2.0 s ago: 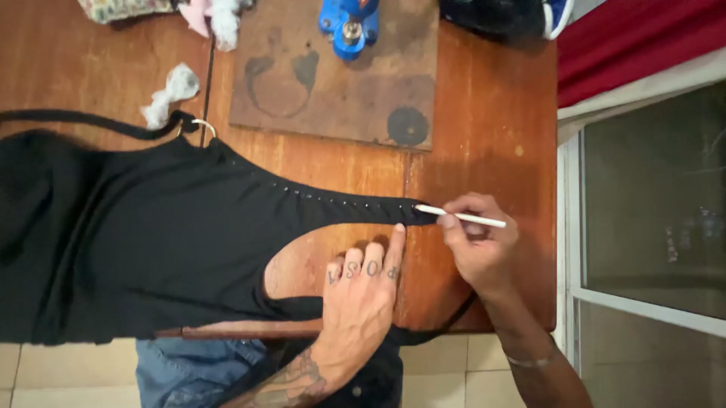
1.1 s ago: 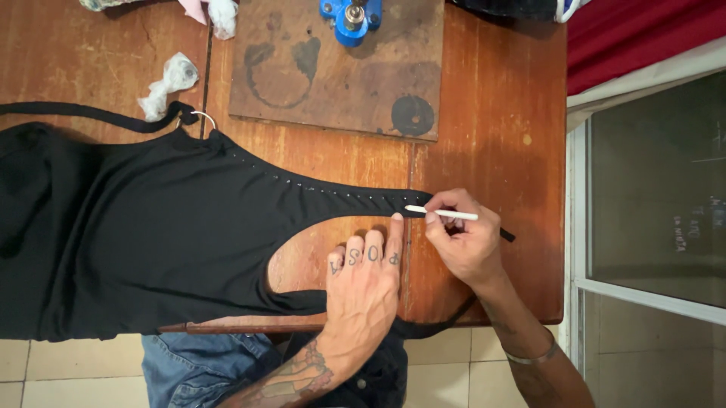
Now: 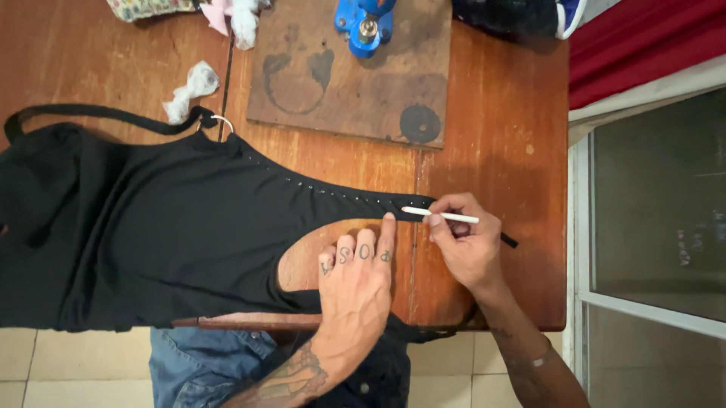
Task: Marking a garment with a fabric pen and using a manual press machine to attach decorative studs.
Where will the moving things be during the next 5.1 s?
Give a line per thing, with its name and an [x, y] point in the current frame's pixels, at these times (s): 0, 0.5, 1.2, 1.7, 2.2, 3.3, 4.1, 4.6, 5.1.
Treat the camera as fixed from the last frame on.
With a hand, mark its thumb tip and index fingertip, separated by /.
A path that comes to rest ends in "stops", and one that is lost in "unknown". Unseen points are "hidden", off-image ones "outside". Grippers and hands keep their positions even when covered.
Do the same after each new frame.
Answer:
white fabric pen: [440, 214] [437, 216] [453, 213] [435, 215] [425, 216] [423, 213] [410, 219] [407, 214] [401, 215]
left hand: [379, 256]/[387, 215] [378, 259]/[385, 215] [376, 264]/[384, 217] [368, 261]/[372, 215] [367, 262]/[371, 217] [356, 263]/[357, 214] [353, 262]/[354, 217] stops
right hand: [430, 214]/[433, 213] [426, 215]/[430, 215] [442, 211]/[451, 206] [427, 213]/[431, 213] [416, 216]/[421, 216] [416, 212]/[420, 212] [402, 217]/[406, 217] [399, 212]/[404, 213] [393, 214]/[397, 214]

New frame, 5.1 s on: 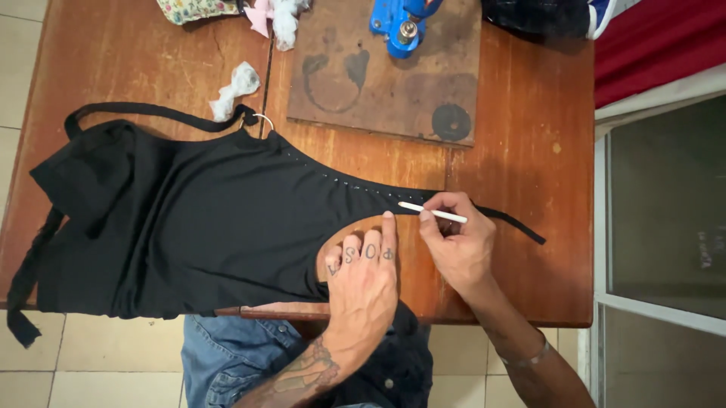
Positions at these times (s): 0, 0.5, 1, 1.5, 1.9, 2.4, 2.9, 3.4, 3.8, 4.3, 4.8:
white fabric pen: [432, 212] [442, 209] [427, 211] [420, 213] [413, 223] [424, 203] [412, 212] [415, 208] [405, 213] [400, 213] [436, 202]
left hand: [381, 259]/[385, 213] [384, 258]/[387, 213] [359, 263]/[354, 223] [361, 260]/[353, 223] [360, 257]/[352, 223] [363, 258]/[353, 223] [358, 254]/[352, 222] [360, 257]/[351, 222] [361, 258]/[351, 223] [360, 258]/[351, 222] [366, 270]/[353, 230]
right hand: [425, 211]/[428, 211] [435, 206]/[439, 208] [420, 210]/[423, 211] [413, 212]/[415, 212] [408, 220]/[409, 220] [421, 199]/[422, 202] [404, 210]/[409, 211] [410, 206]/[411, 207] [398, 209]/[401, 210] [392, 211]/[395, 212] [434, 202]/[434, 195]

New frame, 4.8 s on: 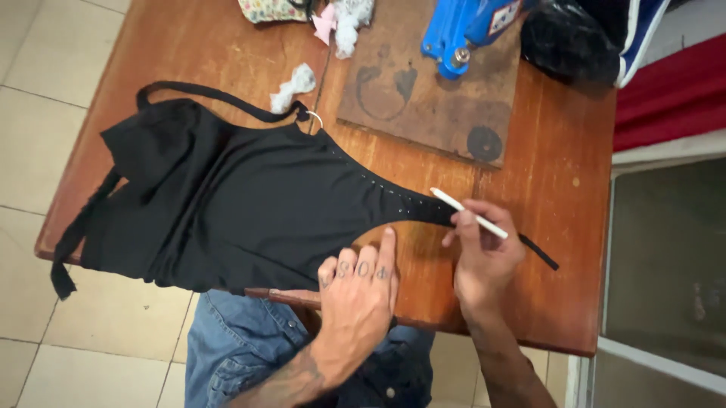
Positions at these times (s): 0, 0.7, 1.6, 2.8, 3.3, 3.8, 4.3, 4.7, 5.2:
white fabric pen: [468, 212] [422, 224] [462, 226] [409, 233] [408, 232] [404, 240] [399, 235] [376, 245] [422, 232]
left hand: [393, 269]/[388, 229] [362, 263]/[356, 237] [331, 285]/[330, 254] [326, 279]/[331, 256] [325, 278]/[331, 256] [321, 289]/[327, 261] [294, 274]/[302, 253] [285, 278]/[296, 255] [325, 250]/[338, 205]
right hand: [467, 212]/[466, 206] [419, 224]/[421, 222] [459, 229]/[463, 223] [406, 235]/[407, 232] [407, 232]/[408, 229] [401, 240]/[402, 239] [396, 237]/[397, 235] [376, 250]/[372, 248] [419, 234]/[418, 228]

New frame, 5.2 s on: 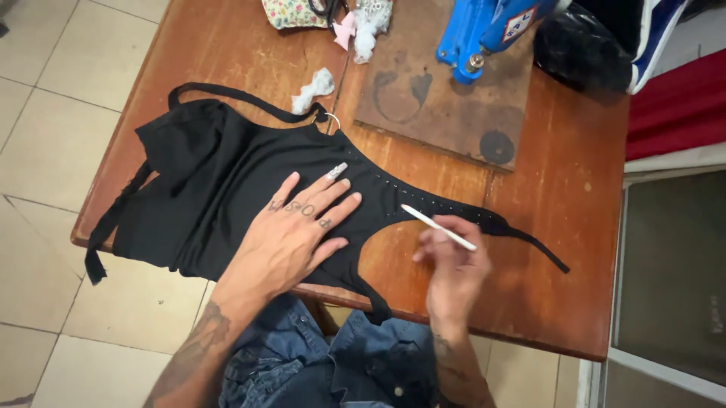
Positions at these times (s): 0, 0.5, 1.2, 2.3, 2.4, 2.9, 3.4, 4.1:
white fabric pen: [439, 227] [420, 230] [418, 226] [437, 262] [446, 251] [450, 233] [417, 225] [410, 226]
left hand: [344, 242]/[359, 198] [336, 244]/[351, 205] [326, 228]/[342, 203] [331, 220]/[347, 186] [334, 215]/[350, 182] [342, 212]/[361, 181] [350, 232]/[373, 199] [347, 234]/[369, 201]
right hand: [437, 228]/[436, 223] [424, 229]/[419, 228] [417, 229]/[407, 215] [432, 267]/[425, 234] [461, 272]/[452, 219] [450, 229]/[450, 222] [415, 224]/[415, 220] [405, 229]/[406, 221]

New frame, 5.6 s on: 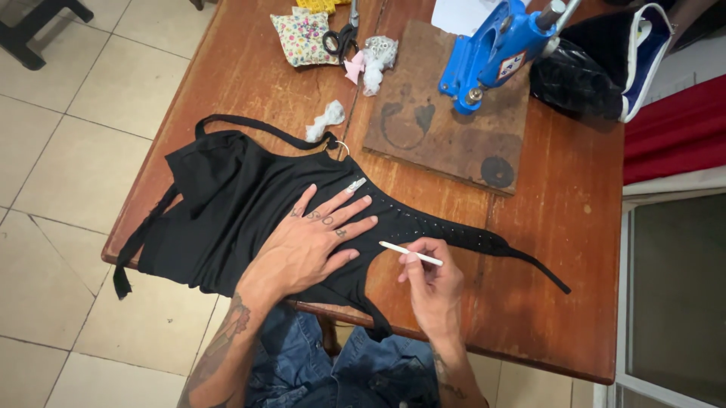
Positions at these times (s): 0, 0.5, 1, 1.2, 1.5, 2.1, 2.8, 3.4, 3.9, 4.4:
white fabric pen: [411, 253] [449, 254] [417, 256] [413, 258] [409, 258] [404, 260] [420, 257] [400, 256] [433, 253] [403, 258]
left hand: [355, 254]/[376, 221] [357, 253]/[373, 221] [362, 259]/[351, 218] [368, 264]/[352, 217] [368, 265]/[352, 217] [368, 264]/[352, 216] [363, 274]/[348, 223] [362, 276]/[346, 224] [358, 283]/[339, 233] [359, 289]/[339, 238]
right hand: [411, 251]/[409, 252] [453, 254]/[452, 251] [416, 256]/[415, 256] [412, 259]/[411, 259] [409, 257]/[408, 257] [402, 262]/[402, 260] [417, 254]/[417, 255] [396, 256]/[396, 255] [427, 250]/[431, 249] [397, 255]/[397, 257]

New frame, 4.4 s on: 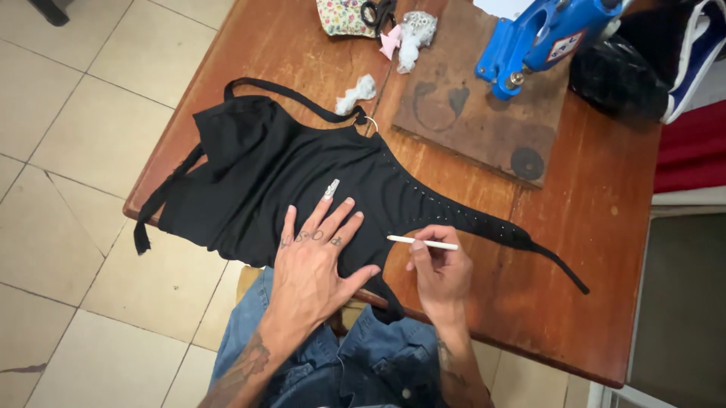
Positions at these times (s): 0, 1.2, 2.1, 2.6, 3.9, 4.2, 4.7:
white fabric pen: [423, 243] [420, 254] [410, 255] [422, 264] [476, 269] [453, 299] [464, 276]
left hand: [376, 268]/[361, 215] [372, 277]/[355, 225] [371, 275]/[353, 223] [371, 282]/[355, 229] [360, 285]/[349, 237] [328, 287]/[332, 257] [345, 255]/[353, 224]
right hand: [418, 239]/[417, 241] [416, 251]/[417, 250] [404, 254]/[404, 254] [419, 261]/[418, 260] [476, 271]/[475, 263] [382, 318]/[411, 288] [432, 280]/[428, 265]

